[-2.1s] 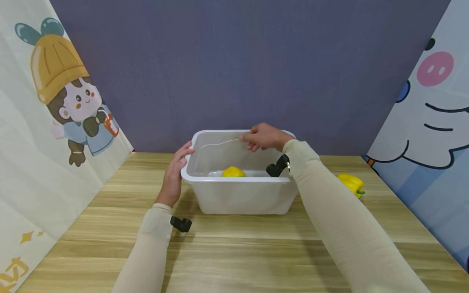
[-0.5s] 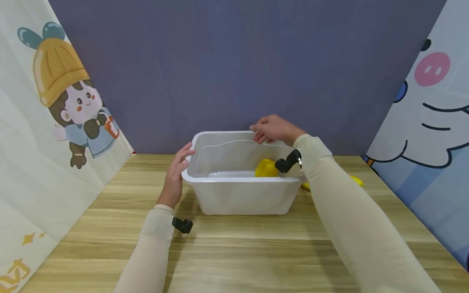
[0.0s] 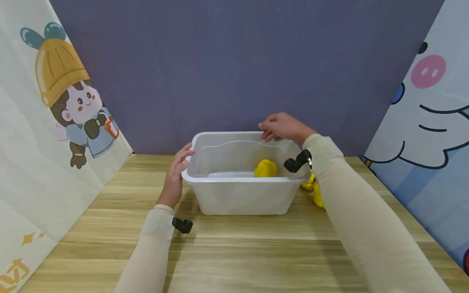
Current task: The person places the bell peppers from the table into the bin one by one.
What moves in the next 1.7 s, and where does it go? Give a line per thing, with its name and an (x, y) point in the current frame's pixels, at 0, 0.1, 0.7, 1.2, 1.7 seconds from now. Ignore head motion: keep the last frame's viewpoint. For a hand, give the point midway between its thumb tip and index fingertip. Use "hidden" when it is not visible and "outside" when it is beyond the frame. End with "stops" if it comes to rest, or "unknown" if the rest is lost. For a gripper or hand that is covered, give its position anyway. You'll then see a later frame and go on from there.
left hand: (191, 157) (191, 157) (190, 157) (196, 155) (207, 143)
right hand: (263, 127) (264, 127) (273, 128) (283, 129) (290, 114)

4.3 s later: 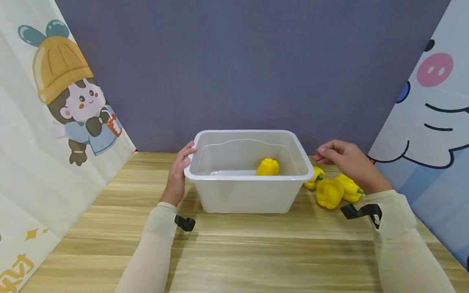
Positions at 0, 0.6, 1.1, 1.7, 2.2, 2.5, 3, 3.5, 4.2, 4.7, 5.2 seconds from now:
right hand: (322, 152) (326, 153) (331, 154) (346, 162) (356, 162) (356, 166) (366, 168) (369, 171) (369, 176) (364, 182) (363, 184)

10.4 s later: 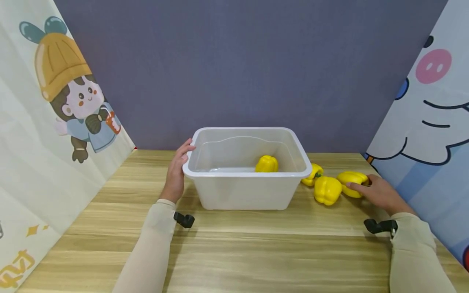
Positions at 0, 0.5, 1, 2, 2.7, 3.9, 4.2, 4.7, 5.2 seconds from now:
yellow bell pepper: (353, 184) (353, 183) (354, 179) (351, 174) (350, 172) (348, 171) (347, 169) (346, 166) (344, 164)
right hand: (362, 183) (363, 183) (364, 179) (359, 173) (357, 171) (356, 169) (356, 169) (356, 166) (354, 163)

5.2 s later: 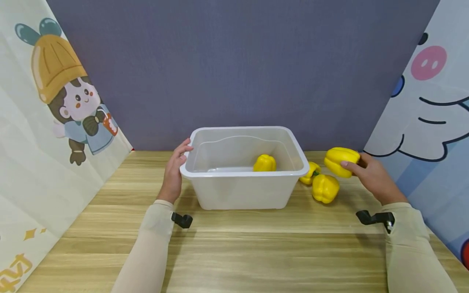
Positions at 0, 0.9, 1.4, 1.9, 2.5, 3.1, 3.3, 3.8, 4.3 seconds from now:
yellow bell pepper: (341, 162) (336, 161) (333, 160) (332, 158) (330, 155) (328, 151) (328, 150) (325, 149) (322, 147)
right hand: (351, 161) (346, 160) (343, 159) (342, 156) (339, 153) (337, 151) (337, 150) (334, 148) (332, 145)

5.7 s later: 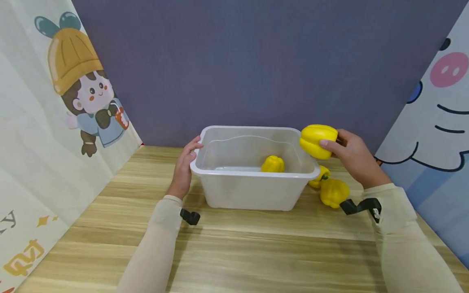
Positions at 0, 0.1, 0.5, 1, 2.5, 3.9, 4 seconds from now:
yellow bell pepper: (318, 142) (318, 141) (312, 139) (307, 136) (297, 134) (285, 135) (285, 134)
right hand: (327, 138) (326, 138) (319, 136) (313, 133) (302, 131) (290, 131) (290, 131)

